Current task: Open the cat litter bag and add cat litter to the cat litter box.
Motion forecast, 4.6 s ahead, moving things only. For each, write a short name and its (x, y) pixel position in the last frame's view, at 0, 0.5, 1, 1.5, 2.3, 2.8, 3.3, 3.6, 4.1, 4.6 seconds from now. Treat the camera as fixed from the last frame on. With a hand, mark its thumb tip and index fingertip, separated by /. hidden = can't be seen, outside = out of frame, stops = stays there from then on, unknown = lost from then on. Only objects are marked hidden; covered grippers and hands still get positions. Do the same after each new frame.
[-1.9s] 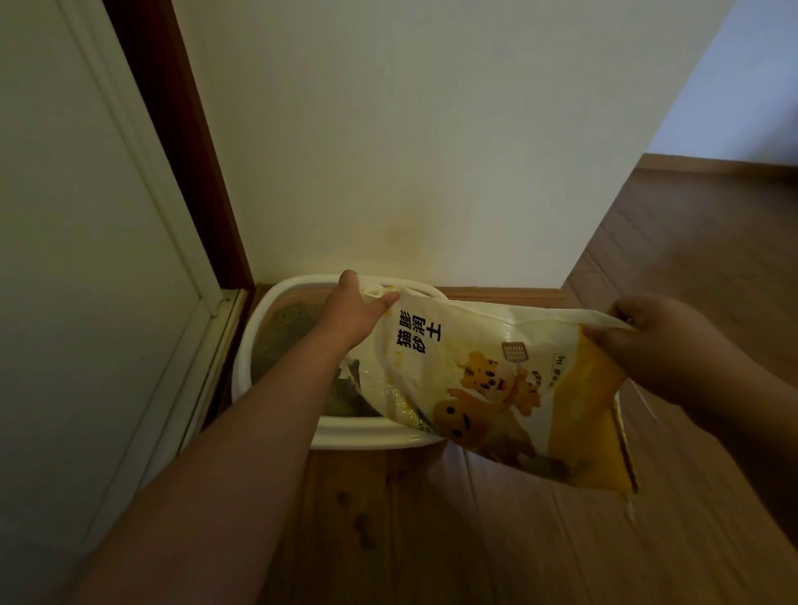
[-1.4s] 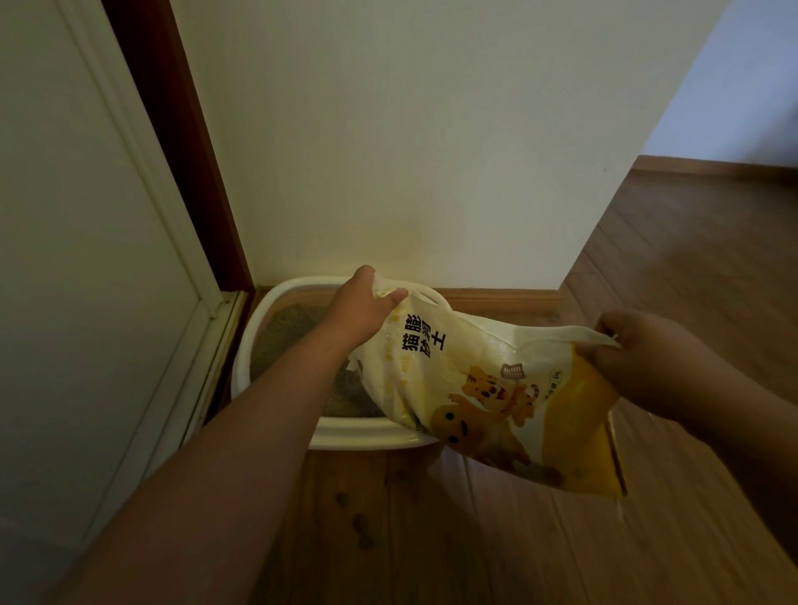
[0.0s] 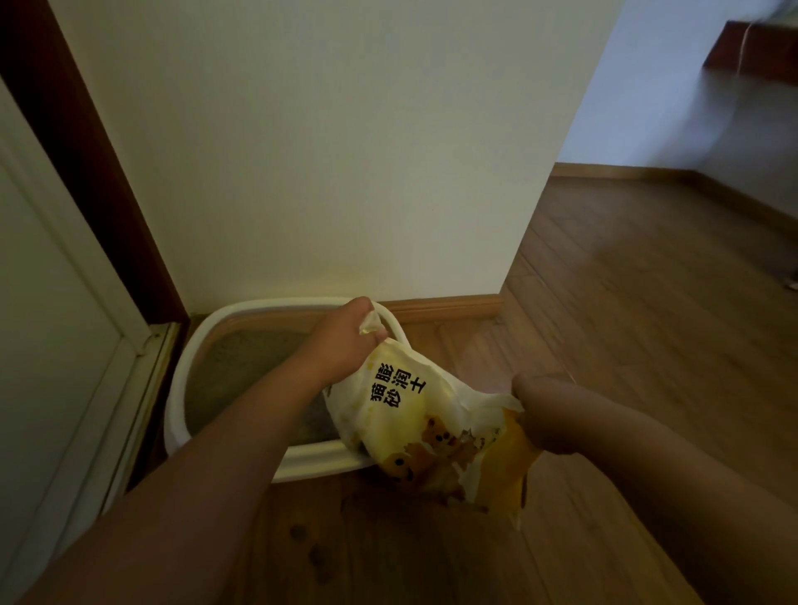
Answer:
yellow and white cat litter bag: (430, 424) (432, 445) (426, 443) (432, 447) (451, 429) (503, 405) (506, 381) (502, 381) (500, 382) (490, 383)
left hand: (385, 325)/(376, 319) (406, 348)/(397, 335) (346, 326)/(358, 340) (328, 402)/(350, 359) (362, 380)/(354, 383) (398, 332)/(395, 339) (419, 298)/(414, 299) (433, 333)/(418, 317) (421, 326)/(416, 321) (447, 351)/(442, 326)
right hand: (525, 432)/(519, 400) (426, 405)/(426, 361) (390, 370)/(384, 346) (435, 391)/(414, 375) (470, 347)/(466, 353) (535, 286)/(521, 293) (569, 281)/(566, 287) (557, 298)/(551, 303) (563, 303)/(555, 299) (524, 323)/(516, 326)

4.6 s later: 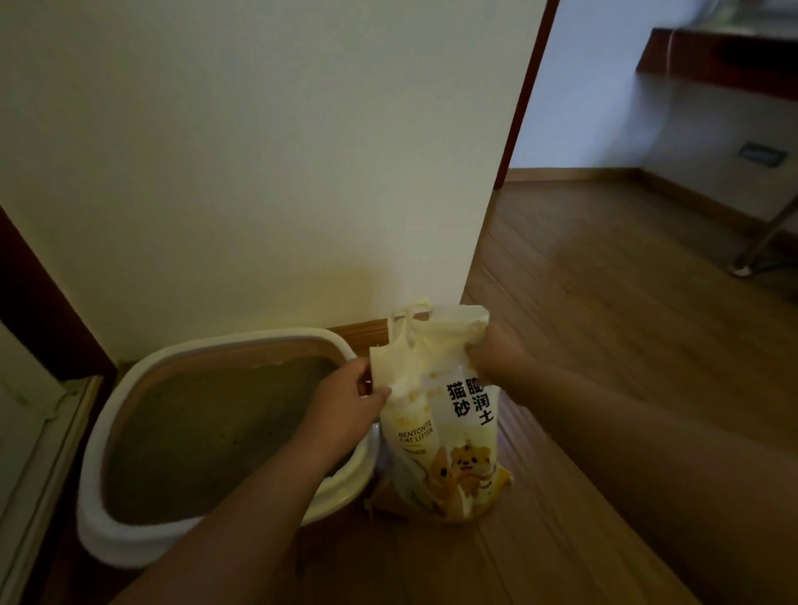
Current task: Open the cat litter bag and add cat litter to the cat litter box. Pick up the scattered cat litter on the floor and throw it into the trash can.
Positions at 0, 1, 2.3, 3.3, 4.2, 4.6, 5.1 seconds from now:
yellow and white cat litter bag: (439, 418) (454, 394) (412, 311) stops
left hand: (391, 388)/(384, 359) (415, 376)/(414, 374) (357, 296)/(361, 296) (333, 394)/(322, 358) (181, 572)/(172, 520) (189, 576)/(184, 522) (181, 542)/(186, 503)
right hand: (473, 346)/(465, 350) (494, 342)/(489, 335) (458, 289)/(466, 276) (416, 351)/(435, 312) (305, 558)/(310, 546) (297, 578)/(289, 551) (299, 575)/(285, 568)

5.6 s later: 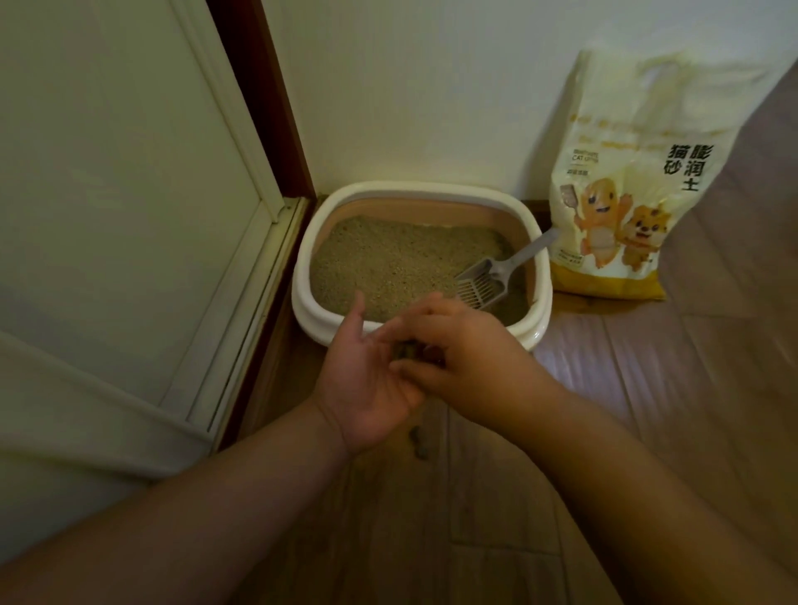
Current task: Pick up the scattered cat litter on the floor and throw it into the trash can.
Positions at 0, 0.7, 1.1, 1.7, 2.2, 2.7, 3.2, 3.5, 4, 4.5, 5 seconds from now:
small grey litter clump: (409, 352) (356, 368) (351, 369) (353, 371) (380, 378) (342, 369) (352, 371) (353, 365) (343, 371) (333, 378) (326, 376)
small grey litter clump: (416, 435) (416, 435) (419, 434) (425, 338) (375, 353) (334, 355) (343, 354) (345, 351) (335, 359) (326, 365) (318, 364)
small grey litter clump: (421, 452) (421, 452) (421, 452) (421, 452) (421, 452) (421, 452) (425, 437) (387, 332) (358, 352) (334, 369) (326, 367)
left hand: (363, 292)/(444, 309) (334, 299)/(398, 311) (328, 301)/(392, 314) (333, 306)/(389, 312) (366, 310)/(420, 322) (334, 307)/(383, 313) (341, 307)/(391, 316) (343, 311)/(386, 310) (352, 312)/(398, 309) (321, 317)/(368, 323) (311, 315)/(365, 320)
right hand: (399, 366)/(381, 334) (419, 347)/(419, 313) (414, 448)/(420, 419) (417, 349)/(423, 331) (381, 362)/(370, 330) (411, 425)/(410, 409) (419, 438)/(412, 431) (383, 348)/(380, 325) (353, 377)/(343, 355) (403, 353)/(406, 357) (407, 418)/(400, 414)

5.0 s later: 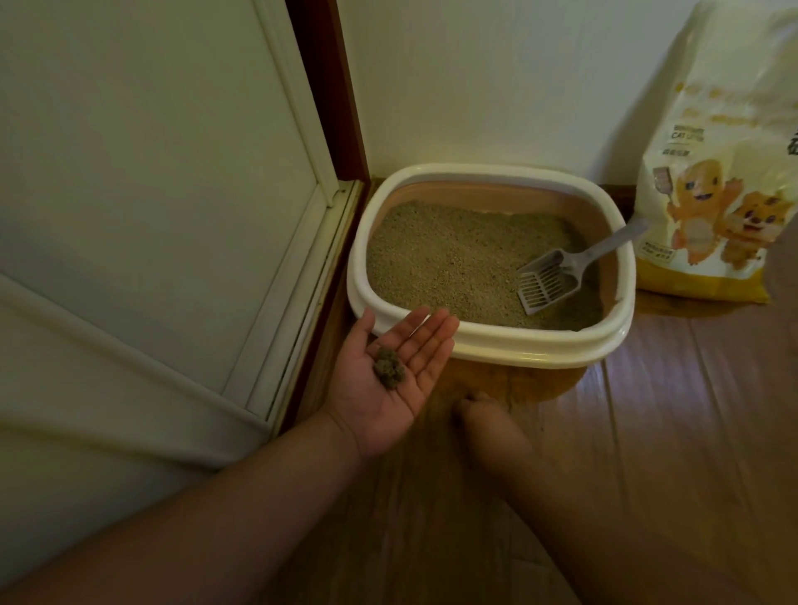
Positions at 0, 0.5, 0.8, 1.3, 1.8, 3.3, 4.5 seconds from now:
small grey litter clump: (390, 374) (436, 369) (460, 371) (458, 359) (743, 118) hidden hidden
small grey litter clump: (384, 362) (428, 357) (452, 359) (449, 348) (714, 83) hidden hidden
small grey litter clump: (393, 365) (446, 364) (475, 367) (484, 349) outside hidden hidden
small grey litter clump: (463, 405) (504, 289) (491, 333) (479, 329) (783, 40) hidden hidden
left hand: (378, 309)/(435, 316) (427, 303)/(478, 310) (450, 301)/(503, 316) (452, 290)/(503, 293) outside unknown
right hand: (465, 419)/(457, 414) (494, 303)/(500, 283) (491, 346)/(483, 326) (526, 304)/(522, 278) outside unknown

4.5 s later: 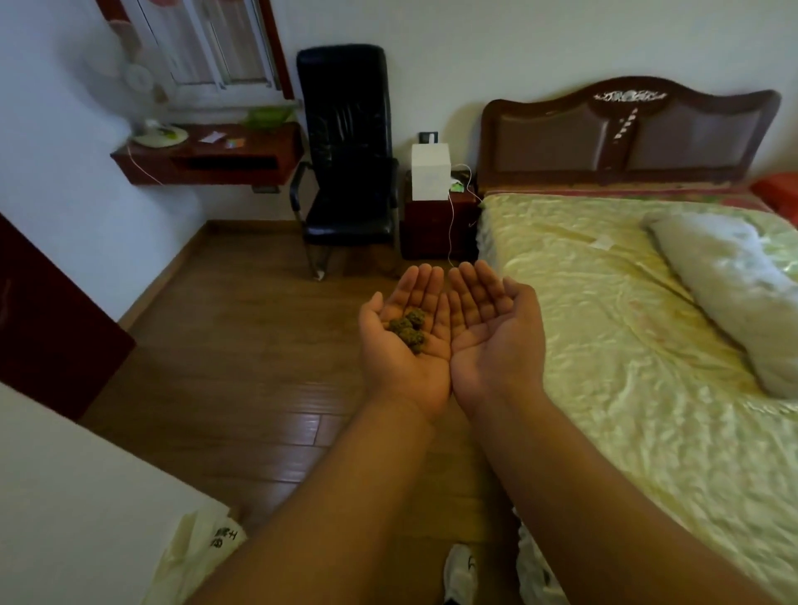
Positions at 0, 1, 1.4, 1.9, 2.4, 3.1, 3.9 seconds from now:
small grey litter clump: (413, 338) (420, 176) (403, 146) (399, 122) (414, 111) (407, 229) (411, 288)
small grey litter clump: (399, 327) (412, 170) (398, 141) (394, 118) (410, 108) (404, 227) (409, 289)
small grey litter clump: (409, 331) (418, 172) (402, 142) (399, 119) (413, 109) (407, 228) (411, 288)
small grey litter clump: (415, 319) (421, 165) (406, 137) (401, 115) (415, 105) (408, 226) (413, 288)
left hand: (389, 292)/(426, 273) (408, 152)/(427, 141) (395, 125)/(413, 118) (392, 105)/(405, 97) (406, 96)/(414, 91) (404, 222)/(411, 220) (410, 290)/(414, 288)
right hand: (499, 284)/(470, 268) (466, 139)/(452, 134) (441, 115)/(433, 111) (431, 98)/(423, 95) (441, 89)/(432, 87) (421, 211)/(416, 212) (416, 284)/(411, 285)

